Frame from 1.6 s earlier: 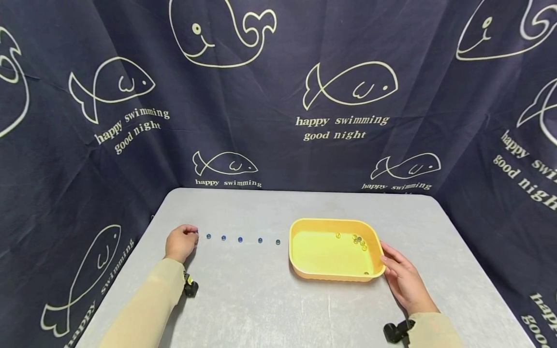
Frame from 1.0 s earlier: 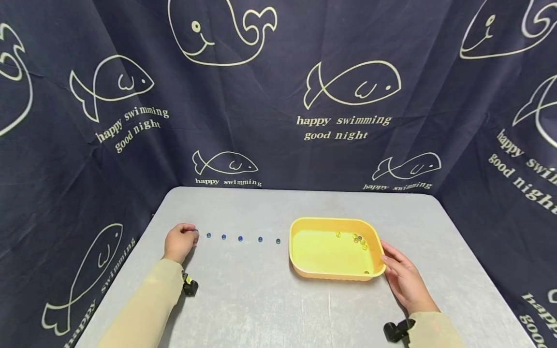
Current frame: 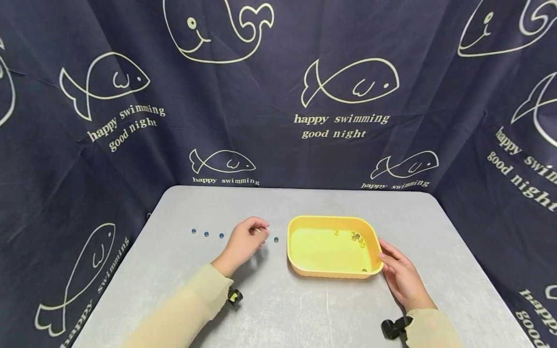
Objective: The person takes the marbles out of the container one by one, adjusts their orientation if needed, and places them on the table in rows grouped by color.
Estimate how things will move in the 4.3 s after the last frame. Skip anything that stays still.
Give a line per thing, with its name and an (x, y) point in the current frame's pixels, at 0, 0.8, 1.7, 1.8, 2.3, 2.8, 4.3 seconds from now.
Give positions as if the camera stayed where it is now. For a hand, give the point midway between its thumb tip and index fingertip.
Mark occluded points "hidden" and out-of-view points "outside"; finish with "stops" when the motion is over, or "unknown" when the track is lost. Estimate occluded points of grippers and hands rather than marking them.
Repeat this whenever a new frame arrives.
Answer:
left hand: (273, 231) (356, 257) (373, 235) (372, 234) (371, 236) (371, 242) (366, 244)

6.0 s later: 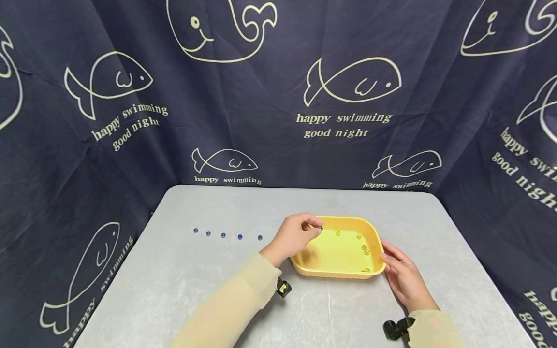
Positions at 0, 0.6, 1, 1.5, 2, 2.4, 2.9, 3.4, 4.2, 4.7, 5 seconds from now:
dark teal glass marble: (320, 227) (278, 224) (249, 222) (207, 227) (182, 226) stops
left hand: (327, 228) (284, 225) (254, 222) (210, 228) (186, 226) (185, 229) (185, 229) (185, 229) (188, 224) (234, 226) (268, 238)

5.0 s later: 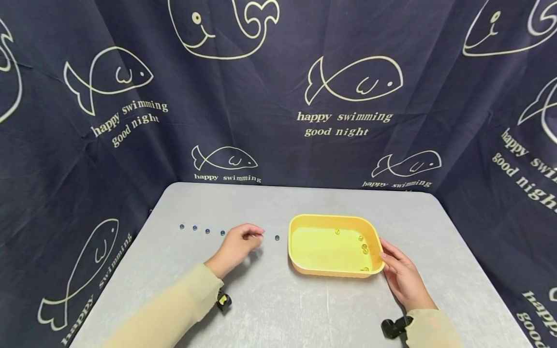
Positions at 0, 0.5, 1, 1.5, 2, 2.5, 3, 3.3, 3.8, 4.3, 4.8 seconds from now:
left hand: (267, 237) (312, 246) (337, 253) (358, 258) (370, 258) (373, 262) (373, 267) (371, 269) (368, 271) (366, 271) (371, 269)

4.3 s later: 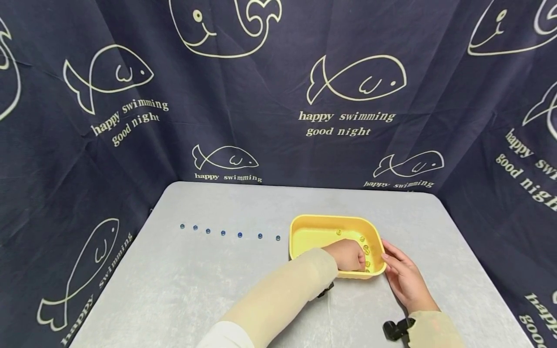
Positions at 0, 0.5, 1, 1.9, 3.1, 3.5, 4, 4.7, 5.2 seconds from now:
yellow glass marble: hidden (366, 267) (363, 260) (337, 246) (282, 245) (279, 251) stops
left hand: (367, 273) (373, 270) (369, 265) (344, 249) (287, 248) (285, 252) (285, 257) stops

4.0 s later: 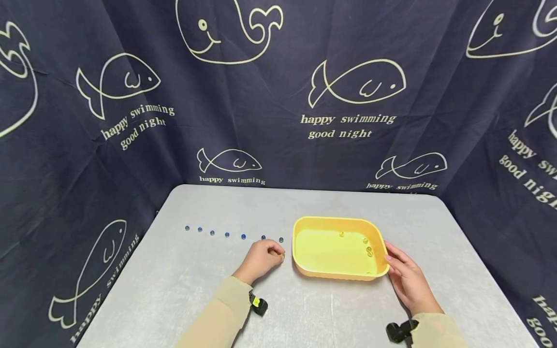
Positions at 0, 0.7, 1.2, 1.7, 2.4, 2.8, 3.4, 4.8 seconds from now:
left hand: (288, 259) (288, 259) (288, 259) (288, 256) (320, 252) (349, 265) (376, 264) (380, 256)

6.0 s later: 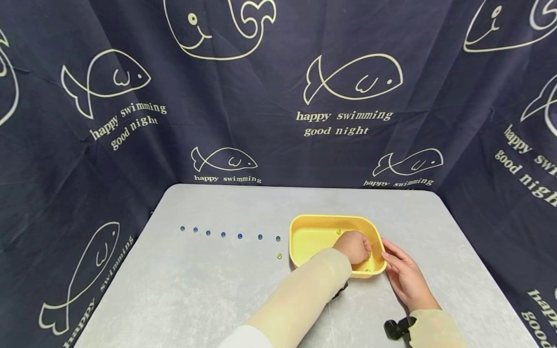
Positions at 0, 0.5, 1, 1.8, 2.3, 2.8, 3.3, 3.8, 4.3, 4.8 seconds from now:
yellow glass marble: hidden (368, 253) (364, 250) (341, 249) (310, 242) (278, 238) (263, 240) (261, 253) stops
left hand: (375, 255) (372, 254) (370, 253) (349, 252) (316, 244) (283, 239) (268, 243) (267, 253) stops

